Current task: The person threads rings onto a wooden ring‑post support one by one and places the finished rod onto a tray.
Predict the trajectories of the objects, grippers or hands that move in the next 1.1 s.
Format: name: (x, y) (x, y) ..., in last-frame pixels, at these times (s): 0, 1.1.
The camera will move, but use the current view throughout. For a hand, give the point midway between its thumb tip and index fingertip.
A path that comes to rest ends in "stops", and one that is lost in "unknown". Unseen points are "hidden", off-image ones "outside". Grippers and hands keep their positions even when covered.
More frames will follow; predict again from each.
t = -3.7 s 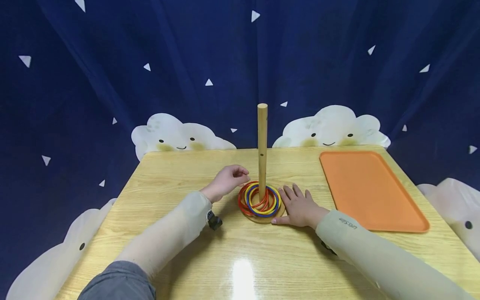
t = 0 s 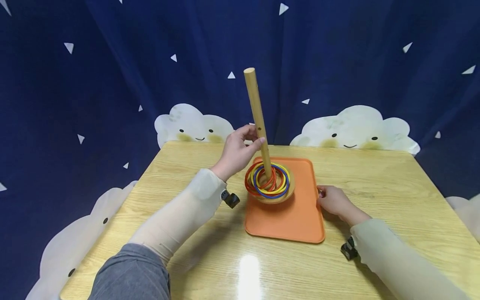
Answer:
blue plastic ring: (271, 182) (266, 193)
wooden ring post with stacked colored rings: (265, 152) (265, 166)
orange plastic tray: (284, 199) (267, 208)
left hand: (266, 137) (268, 152)
right hand: (320, 193) (304, 201)

